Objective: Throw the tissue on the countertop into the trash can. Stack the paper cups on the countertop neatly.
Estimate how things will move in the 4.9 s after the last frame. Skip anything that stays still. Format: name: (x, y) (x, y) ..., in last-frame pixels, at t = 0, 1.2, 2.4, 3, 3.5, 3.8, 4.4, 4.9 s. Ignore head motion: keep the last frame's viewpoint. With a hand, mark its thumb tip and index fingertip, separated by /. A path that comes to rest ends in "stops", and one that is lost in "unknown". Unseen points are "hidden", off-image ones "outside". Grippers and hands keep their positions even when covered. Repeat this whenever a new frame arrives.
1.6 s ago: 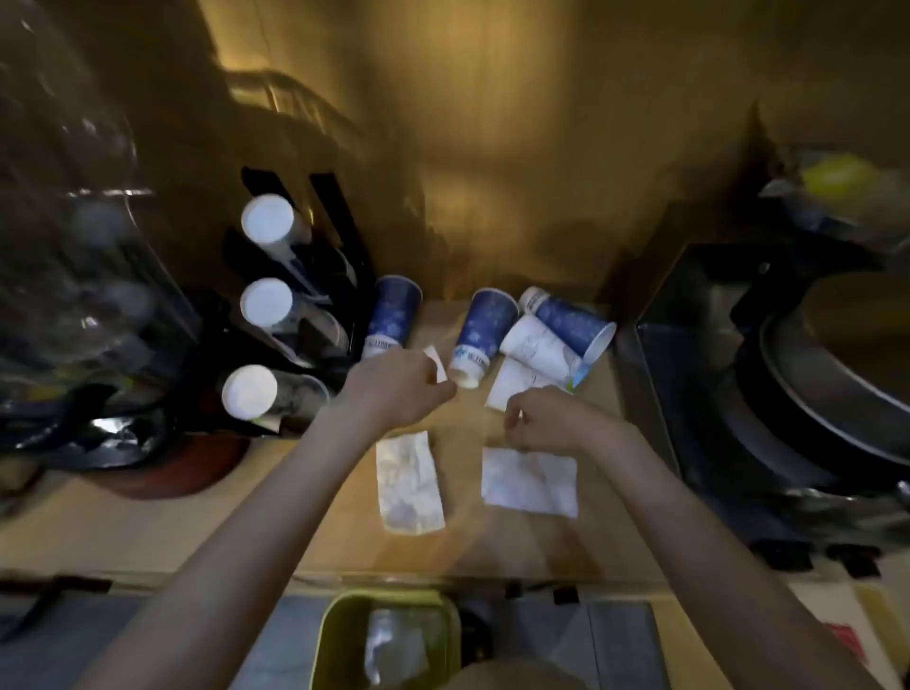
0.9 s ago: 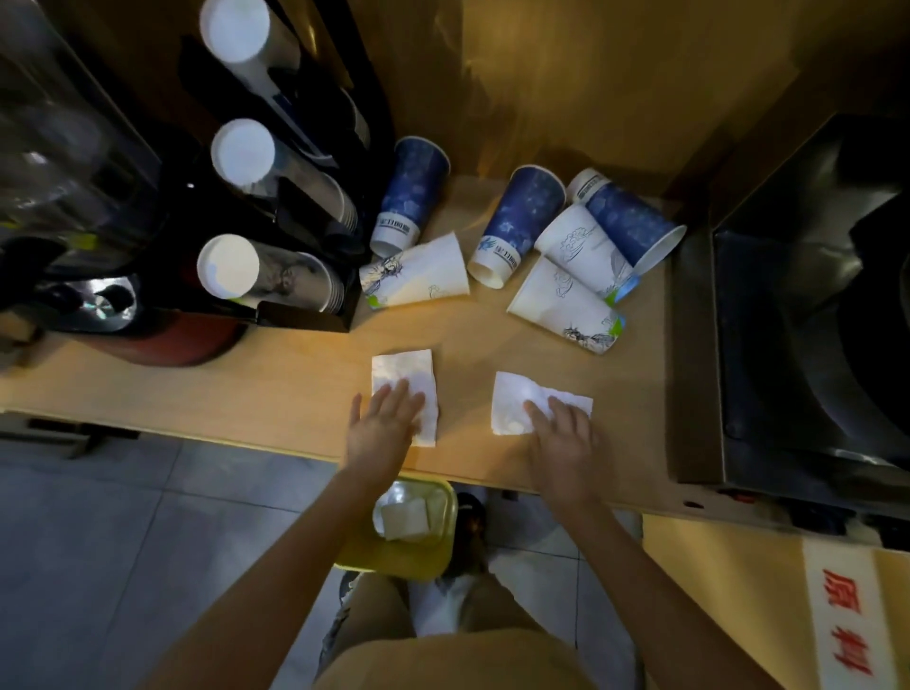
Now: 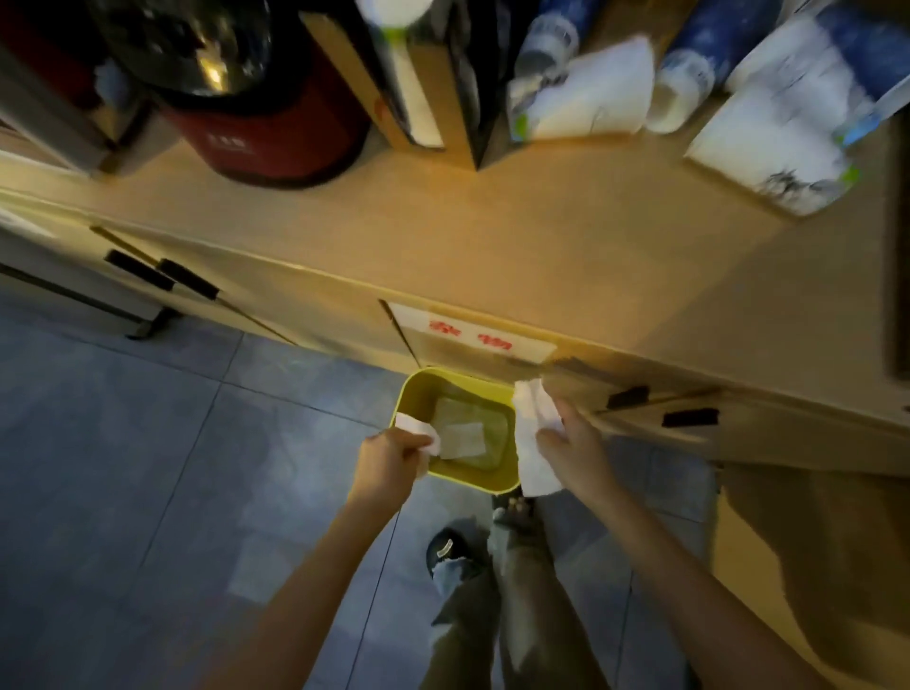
stained white tissue: (418, 432) (442, 423) hidden hidden hidden hidden hidden hidden
white tissue: (536, 434) (468, 421) hidden hidden hidden hidden hidden hidden
white printed paper cup: (586, 94) (586, 94) (586, 94) (586, 96) (569, 157) (638, 7) (787, 49) (756, 112)
white printed paper cup: (771, 154) (771, 154) (771, 154) (754, 149) (794, 73) (753, 124) (770, 149) (763, 126)
left hand: (422, 444)/(433, 442) (455, 432)/(449, 419) (662, 73)/(656, 6) (603, 129)/(591, 39) (571, 181)/(574, 105) (681, 38)/outside (876, 87)/(777, 15) (832, 127)/(774, 18)
right hand: (542, 432)/(529, 400) (477, 419)/(475, 424) (789, 69)/(798, 51) (707, 206)/(769, 116) (747, 106)/(827, 54) (712, 153)/(786, 105) (718, 142)/(779, 105) (743, 164)/(772, 116)

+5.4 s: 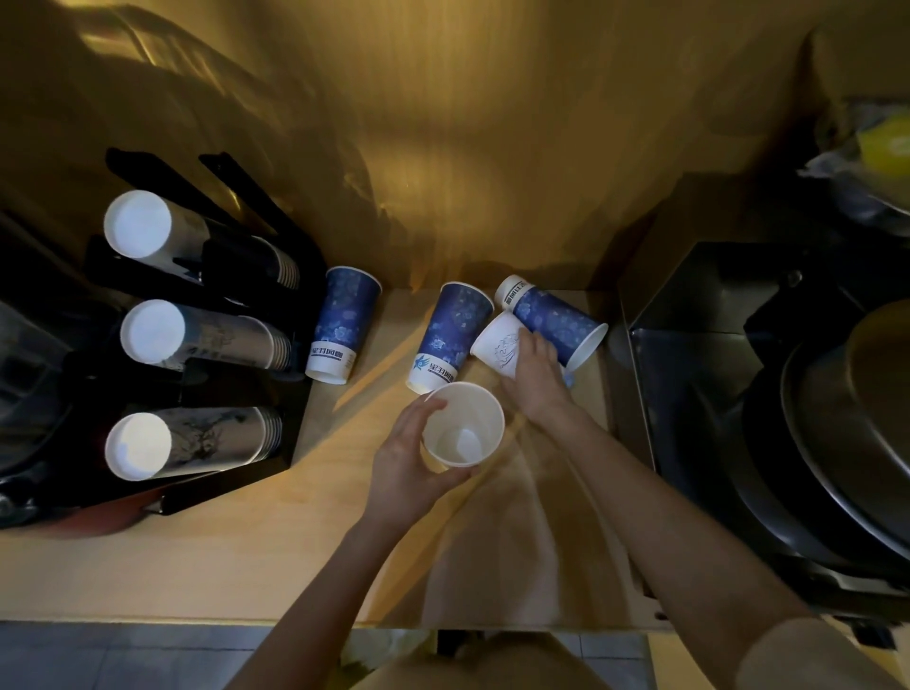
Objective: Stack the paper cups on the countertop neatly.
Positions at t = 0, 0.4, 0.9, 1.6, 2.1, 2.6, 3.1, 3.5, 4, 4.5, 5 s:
white printed paper cup: (464, 425) (463, 425) (454, 455) (497, 447) (603, 455) hidden hidden hidden hidden hidden hidden
white printed paper cup: (462, 440) (461, 440) (456, 463) (499, 459) (605, 462) (585, 444) (589, 421) stops
white printed paper cup: (512, 349) (512, 340) (468, 390) (507, 420) (618, 430) (601, 424) (607, 410) stops
blue paper cup: (343, 324) (343, 324) (343, 324) (343, 324) (343, 324) (343, 324) (343, 324) (350, 306) (366, 328) (433, 359) (447, 381)
blue paper cup: (451, 336) (451, 336) (451, 336) (451, 336) (451, 336) (451, 336) (451, 336) (438, 333) (452, 336) (511, 308) (467, 270)
left hand: (477, 472)/(444, 400) (476, 470)/(443, 398) (482, 466)/(434, 383) (525, 461)/(481, 380) (627, 475)/(596, 385) (571, 449)/(558, 376) (385, 302)/(371, 289) (373, 320)/(334, 281) (381, 355)/(332, 306) (450, 401)/(411, 335) (460, 415)/(428, 344)
right hand: (502, 374)/(525, 327) (494, 352)/(539, 324) (442, 443)/(503, 364) (495, 439)/(542, 386) (620, 445)/(656, 405) (604, 368)/(627, 383) (449, 294)/(476, 290) (417, 321)/(478, 287) (430, 330)/(489, 281) (488, 312)/(548, 251) (443, 312)/(505, 220)

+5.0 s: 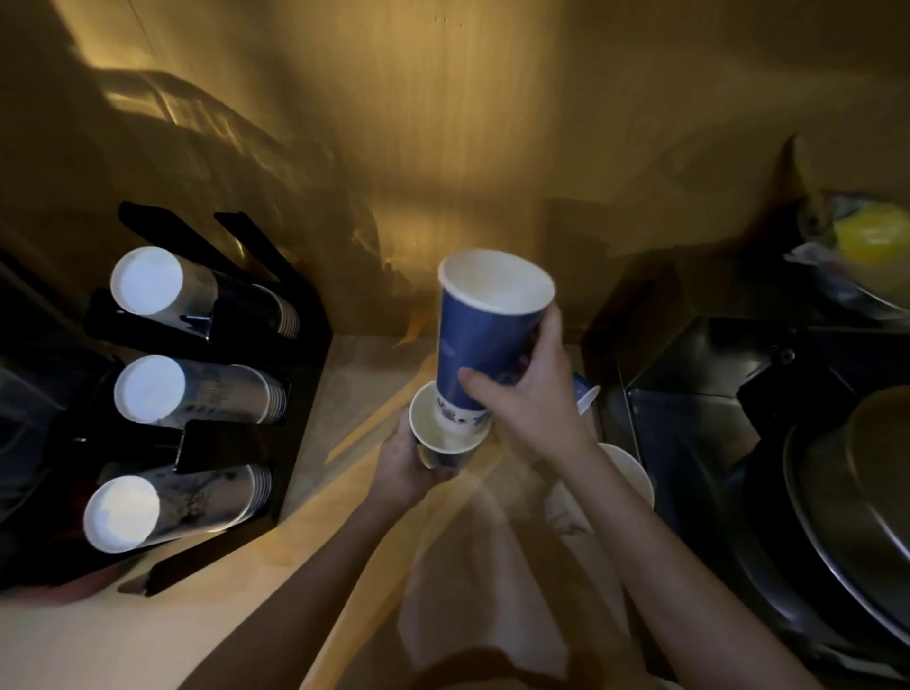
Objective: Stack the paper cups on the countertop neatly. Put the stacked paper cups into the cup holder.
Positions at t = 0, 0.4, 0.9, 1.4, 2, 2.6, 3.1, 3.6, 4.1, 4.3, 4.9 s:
blue paper cup: (446, 438) (446, 444) (442, 458) (444, 450) (445, 446) (448, 441) (445, 445) (445, 446) (378, 384) (318, 373) (68, 157)
blue paper cup: (482, 341) (450, 399) (449, 416) (447, 411) (449, 408) (450, 408) (443, 437) (443, 436) (399, 413) (345, 430) hidden
blue paper cup: (583, 393) (583, 393) (583, 393) (536, 373) (546, 378) (496, 328) (446, 387) (445, 404) (414, 441) (337, 470) hidden
left hand: (460, 475)/(429, 399) (457, 473)/(428, 408) (454, 472)/(425, 405) (458, 463)/(430, 394) (461, 466)/(433, 392) (462, 466)/(433, 390) (462, 471)/(439, 413) (458, 470)/(430, 402) (359, 404)/(374, 339) (280, 381)/(285, 307) outside
right hand: (455, 380)/(517, 291) (435, 449)/(493, 348) (452, 425)/(480, 392) (546, 417)/(580, 370) (541, 337)/(582, 312) (463, 294)/(496, 233) (413, 402)/(436, 337) (428, 389)/(439, 356) (418, 351)/(373, 441) (312, 412)/(305, 433) (22, 311)/(76, 135)

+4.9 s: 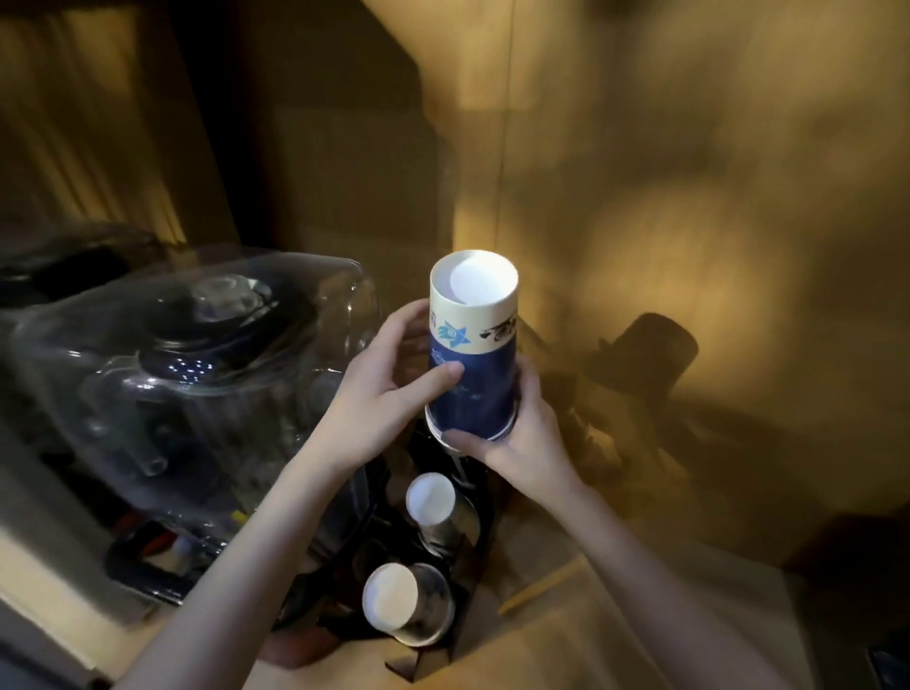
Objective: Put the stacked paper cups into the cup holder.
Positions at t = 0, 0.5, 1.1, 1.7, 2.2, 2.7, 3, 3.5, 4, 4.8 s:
white printed paper cup: outside outside outside outside outside outside outside (689, 583) (502, 535) (344, 599)
white printed paper cup: outside outside outside outside outside outside outside (741, 639) hidden hidden
blue paper cup: (473, 353) (453, 374) (464, 406) (466, 412) (464, 423) stops
left hand: (468, 370)/(449, 298) (463, 361)/(434, 299) (473, 416)/(453, 358) (469, 431)/(448, 377) (655, 538)/(646, 477) outside/(758, 658) outside (663, 550)/(718, 635) (526, 646)/(491, 510) (341, 612)/(345, 521)
right hand: (443, 438)/(493, 347) (436, 437)/(480, 363) (469, 420)/(486, 380) (474, 428)/(493, 406) (664, 529)/(677, 483) outside outside (770, 623)/(739, 586) (516, 611)/(530, 531) (357, 646)/(400, 543)

